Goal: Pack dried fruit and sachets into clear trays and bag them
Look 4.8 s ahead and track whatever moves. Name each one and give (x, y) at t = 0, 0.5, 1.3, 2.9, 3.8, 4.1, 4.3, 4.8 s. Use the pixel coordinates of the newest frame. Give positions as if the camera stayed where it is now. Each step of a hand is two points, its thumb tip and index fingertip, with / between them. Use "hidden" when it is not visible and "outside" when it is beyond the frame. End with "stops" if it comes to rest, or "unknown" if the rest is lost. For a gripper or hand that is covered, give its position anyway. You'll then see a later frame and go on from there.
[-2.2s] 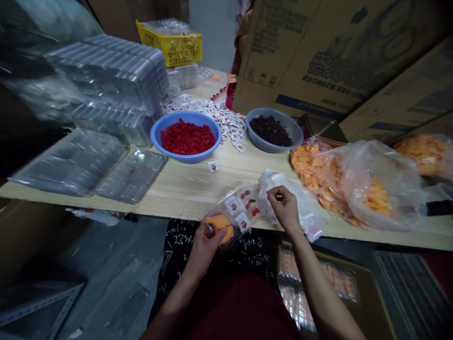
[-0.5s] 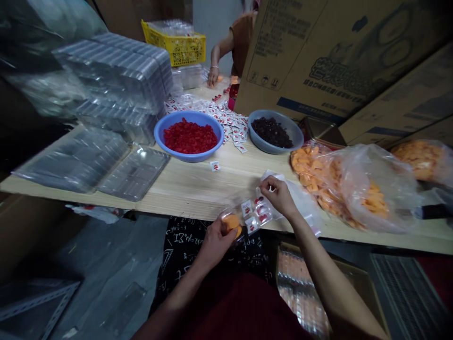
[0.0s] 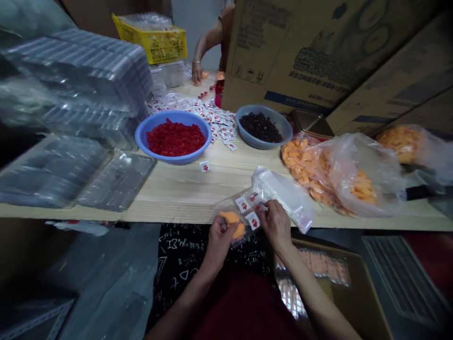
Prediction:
clear tray packed with fruit and sachets: (241, 214) (261, 203) (278, 202) (374, 208) (337, 297) (358, 305) (358, 305) hidden
long packet of clear bags: (285, 196) (285, 196) (285, 196) (285, 196) (285, 196) (285, 196) (285, 196) (289, 183)
right hand: (264, 210)/(262, 211) (252, 221)/(249, 227) (268, 213)/(265, 216) (343, 229)/(361, 206) (343, 301)/(337, 303) (350, 287)/(349, 285) (329, 229)/(330, 220) (304, 191)/(307, 183)

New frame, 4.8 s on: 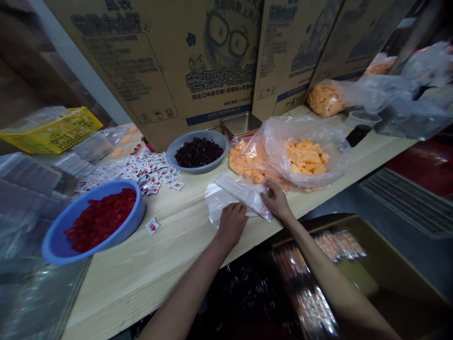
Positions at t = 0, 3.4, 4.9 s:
long packet of clear bags: (246, 194) (222, 204) (222, 204)
right hand: (262, 194)/(263, 183) (183, 295)/(186, 276) (193, 254)/(202, 237)

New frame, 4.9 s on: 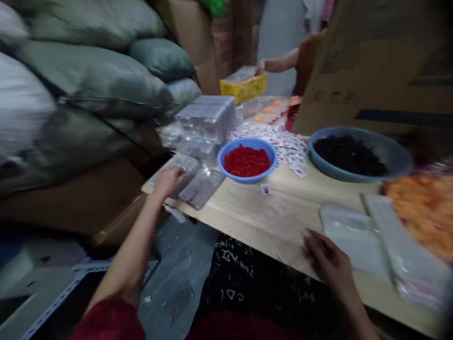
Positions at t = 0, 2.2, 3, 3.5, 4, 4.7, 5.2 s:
pale blue bowl of dark dried fruit: (356, 156) (356, 156) (356, 156) (356, 156) (355, 152) (351, 169) (351, 172)
red dried fruit piece: hidden hidden (304, 203) (300, 211) stops
dark dried fruit piece: hidden hidden (378, 164) (307, 209) (303, 215) stops

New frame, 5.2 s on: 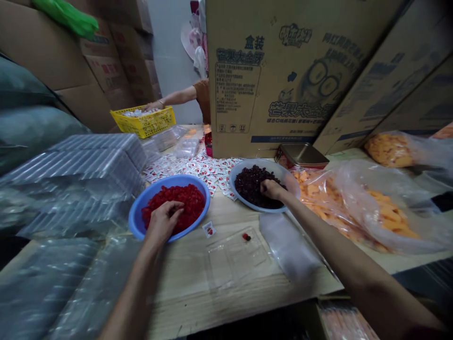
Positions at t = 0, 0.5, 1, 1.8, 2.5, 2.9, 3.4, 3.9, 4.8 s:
red dried fruit piece: hidden (210, 239) (250, 258) stops
dark dried fruit piece: hidden (264, 200) (254, 251) (254, 258) stops
white sachet with red logo: (210, 230) (210, 230) (210, 230) (210, 230) (210, 230) (210, 230) (214, 227) (230, 253) (234, 251)
white sachet with red logo: hidden hidden hidden hidden hidden hidden hidden (244, 217) (243, 283)
left hand: (183, 209)/(183, 206) (209, 242)/(210, 235) (239, 241)/(239, 243) (187, 201)/(187, 201) (262, 275)/(263, 272) (256, 266)/(255, 266) (213, 234)/(217, 233) (231, 251)/(232, 253) (242, 272)/(241, 269)
right hand: (264, 192)/(262, 192) (263, 203)/(263, 203) (259, 247)/(256, 250) (264, 278)/(258, 282) (277, 292)/(269, 293) (276, 277)/(268, 275) (233, 204)/(227, 196) (246, 221)/(240, 217) (261, 296)/(249, 288)

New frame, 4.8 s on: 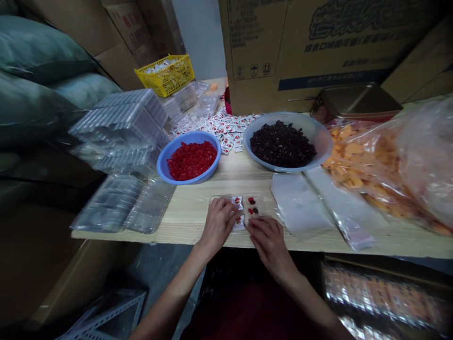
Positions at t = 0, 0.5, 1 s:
left hand: (240, 215)/(240, 213) (225, 207)/(223, 198) (233, 205)/(232, 198)
right hand: (255, 235)/(245, 227) (414, 219)/(411, 198) outside

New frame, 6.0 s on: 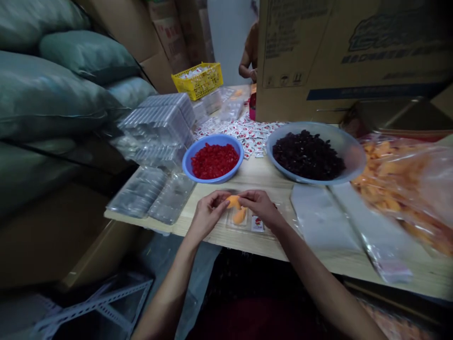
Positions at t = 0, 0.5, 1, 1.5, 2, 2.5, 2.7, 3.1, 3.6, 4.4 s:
dried mango slice: (234, 201) (239, 203) (238, 209) stops
left hand: (231, 202)/(232, 197) (232, 205)/(236, 201) (233, 208)/(239, 199) (196, 199)/(195, 195) (183, 200)/(182, 204) (180, 205)/(182, 209) (181, 205)/(183, 208) (178, 205)/(179, 208) (189, 194)/(186, 199) (188, 196)/(185, 202)
right hand: (238, 200)/(236, 200) (249, 205)/(242, 202) (251, 202)/(244, 198) (297, 207)/(289, 202) (302, 241)/(296, 231) (287, 248)/(282, 241) (287, 249)/(282, 240) (286, 251)/(282, 243) stops

